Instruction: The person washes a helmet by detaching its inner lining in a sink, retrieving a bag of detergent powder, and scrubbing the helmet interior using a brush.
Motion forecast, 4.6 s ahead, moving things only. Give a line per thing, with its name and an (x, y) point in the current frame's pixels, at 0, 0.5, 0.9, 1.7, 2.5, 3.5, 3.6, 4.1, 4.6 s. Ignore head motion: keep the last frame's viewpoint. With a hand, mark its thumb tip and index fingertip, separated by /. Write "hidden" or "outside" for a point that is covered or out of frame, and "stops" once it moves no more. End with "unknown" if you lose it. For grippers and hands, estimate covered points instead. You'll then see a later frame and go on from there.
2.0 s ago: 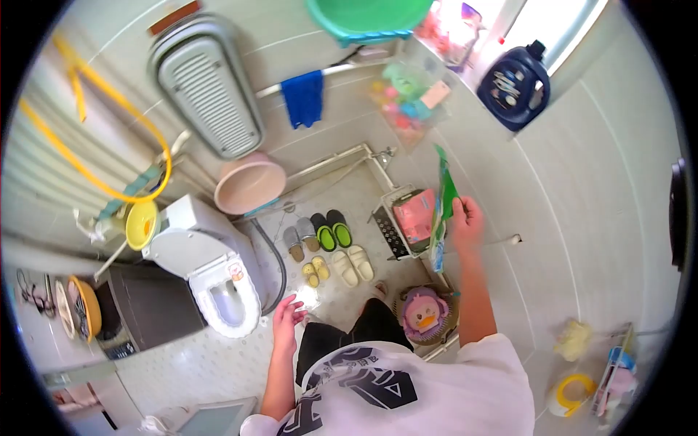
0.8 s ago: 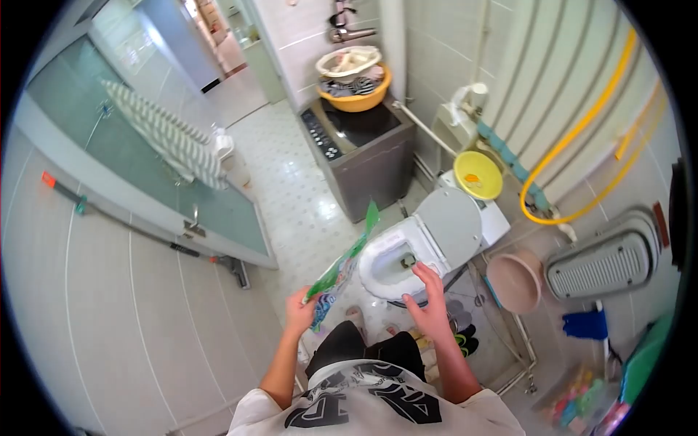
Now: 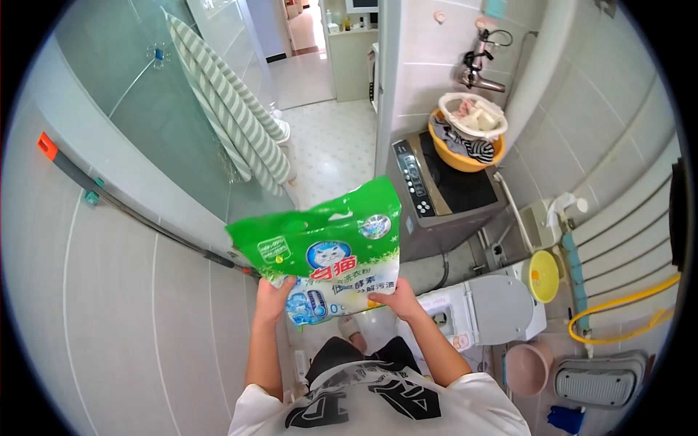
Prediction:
green detergent powder bag: (327, 253) (360, 144) (348, 95) (298, 58) (337, 33) (391, 22) (392, 23) (401, 21) (414, 14)
left hand: (295, 279)/(288, 260) (302, 233)/(295, 214) (336, 145)/(330, 143) (288, 74)/(293, 76) (320, 40)/(321, 43) (372, 21)/(370, 21) (373, 22)/(371, 21) (383, 18)/(381, 18) (395, 6)/(396, 6)
right hand: (369, 297)/(369, 282) (367, 194)/(373, 186) (356, 130)/(358, 126) (336, 75)/(338, 72) (363, 47)/(364, 47) (429, 43)/(436, 40) (431, 44)/(437, 41) (428, 45)/(433, 42) (423, 30)/(426, 30)

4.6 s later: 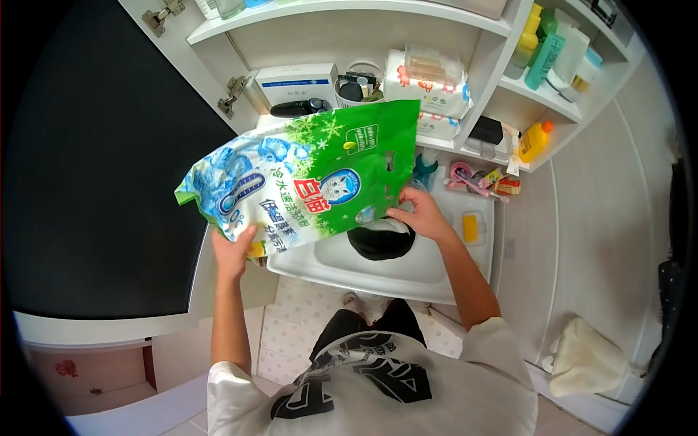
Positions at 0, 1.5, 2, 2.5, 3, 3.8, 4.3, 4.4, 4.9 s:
green detergent powder bag: (308, 180) (303, 184) (302, 200) (341, 195) (346, 194) (313, 198) (334, 206) (350, 207) (398, 196)
left hand: (253, 227)/(242, 211) (263, 237)/(254, 230) (263, 248)/(252, 245) (288, 234)/(273, 227) (290, 230)/(277, 223) (261, 239)/(249, 232) (274, 240)/(266, 235) (282, 241)/(276, 233) (326, 225)/(323, 208)
right hand: (390, 215)/(389, 203) (398, 200)/(401, 191) (385, 209)/(386, 204) (406, 218)/(406, 212) (400, 220)/(400, 213) (368, 221)/(369, 214) (384, 235)/(381, 225) (393, 238)/(390, 227) (428, 228)/(428, 218)

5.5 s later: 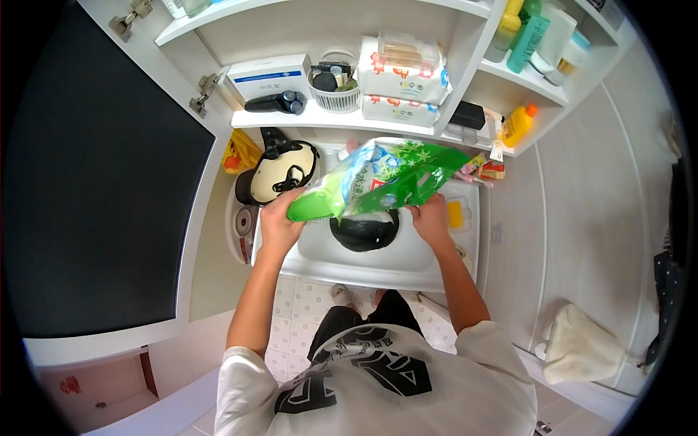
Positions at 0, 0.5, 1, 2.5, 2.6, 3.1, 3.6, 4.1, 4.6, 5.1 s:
green detergent powder bag: (380, 180) (351, 176) (271, 211) (453, 419) (461, 423) (534, 407) (596, 374) (633, 272) (608, 257) (617, 271)
left hand: (307, 208)/(305, 191) (277, 211)/(273, 196) (261, 252)/(266, 244) (426, 390)/(428, 397) (438, 397)/(437, 404) (510, 397)/(510, 401) (546, 372)/(543, 368) (527, 363)/(527, 357) (520, 354)/(519, 348) (509, 358)/(510, 351)
right hand: (408, 205)/(410, 196) (392, 204)/(392, 195) (339, 198)/(343, 190) outside outside (498, 425)/(509, 419) (572, 394)/(573, 389) (624, 298)/(622, 292) (606, 277)/(606, 274) (601, 298)/(612, 289)

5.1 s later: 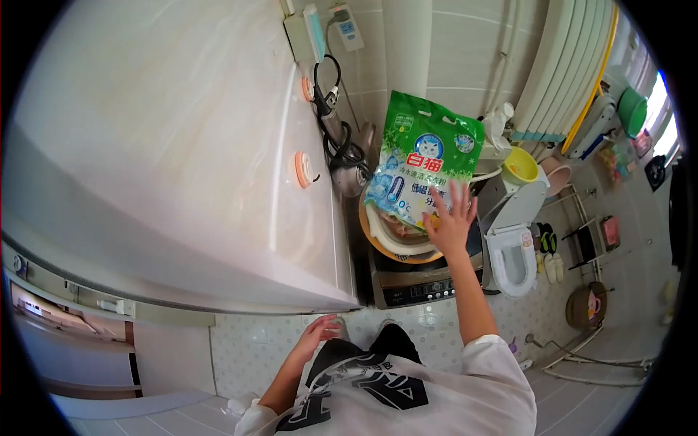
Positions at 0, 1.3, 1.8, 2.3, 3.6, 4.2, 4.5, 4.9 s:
black helmet lining: (226, 239) (226, 239) (226, 239) (226, 239) (233, 240) (226, 231) (234, 239) (205, 229)
left hand: (325, 322)/(335, 316) (200, 344)/(205, 336) (185, 312)/(187, 305) (187, 254)/(187, 244) (224, 240)/(234, 233) (218, 234)/(222, 224) (225, 240)/(232, 238) (202, 224)/(204, 223)
right hand: (428, 212)/(436, 190) (230, 329)/(231, 324) (214, 280)/(215, 276) (200, 242)/(202, 241) (209, 243)/(210, 240) (214, 247)/(215, 244) stops

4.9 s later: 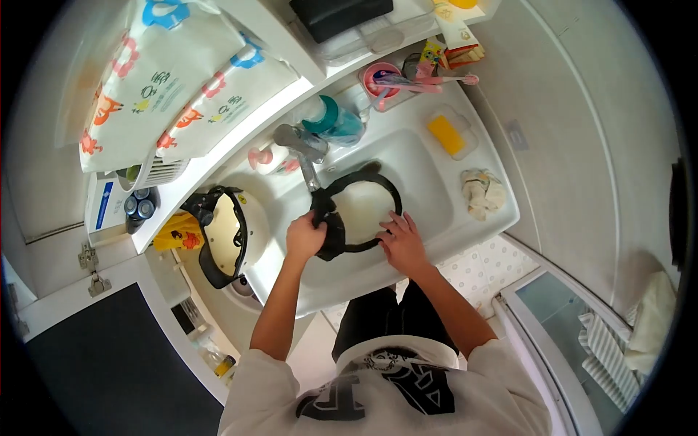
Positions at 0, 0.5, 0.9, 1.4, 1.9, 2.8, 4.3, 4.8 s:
white helmet with black rim: (360, 211) (354, 209) (356, 209) (346, 221) (342, 233) (336, 235) (348, 229) (343, 227)
black helmet lining: (328, 226) (297, 250) (278, 273) stops
light blue scrub brush: (372, 167) (372, 167) (372, 167) (372, 167) (367, 173) (402, 193) (364, 235) (361, 241)
left hand: (322, 223)/(318, 218) (295, 251)/(285, 245) (280, 281)/(265, 269) (335, 251)/(316, 248) (323, 264)/(310, 249) (316, 268)/(292, 247) (320, 268)/(301, 244) (324, 269)/(301, 249)
right hand: (383, 244)/(381, 238) (378, 244)/(373, 240) (374, 242)/(372, 240) (349, 266)/(349, 259) (370, 194)/(360, 174) (403, 214)/(404, 194) (373, 254)/(364, 244) (369, 264)/(357, 250)

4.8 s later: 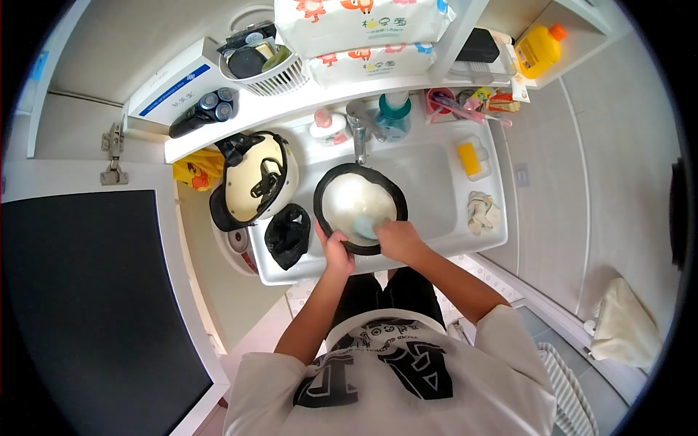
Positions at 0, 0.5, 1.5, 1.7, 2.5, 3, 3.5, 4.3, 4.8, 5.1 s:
white helmet with black rim: (360, 208) (351, 207) (354, 204) (359, 207) (365, 210) (367, 210) (373, 206) (379, 209) stops
light blue scrub brush: (369, 227) (369, 222) (379, 220) (360, 239) (400, 225) (385, 240) (381, 237) (390, 238) (390, 242) (412, 213)
left hand: (345, 236)/(324, 214) (338, 234)/(313, 212) (333, 224)/(312, 204) (338, 222)/(317, 203) (341, 224)/(327, 201) (343, 217)/(335, 202) (360, 229)/(344, 217) (353, 223)/(338, 195) stops
right hand: (384, 243)/(375, 228) (383, 239)/(381, 229) (398, 236)/(386, 220) (374, 250)/(364, 239) (416, 243)/(405, 230) (406, 255)/(392, 244) (398, 250)/(386, 241) (408, 247)/(405, 246) (407, 251)/(400, 247) (422, 228)/(419, 224)

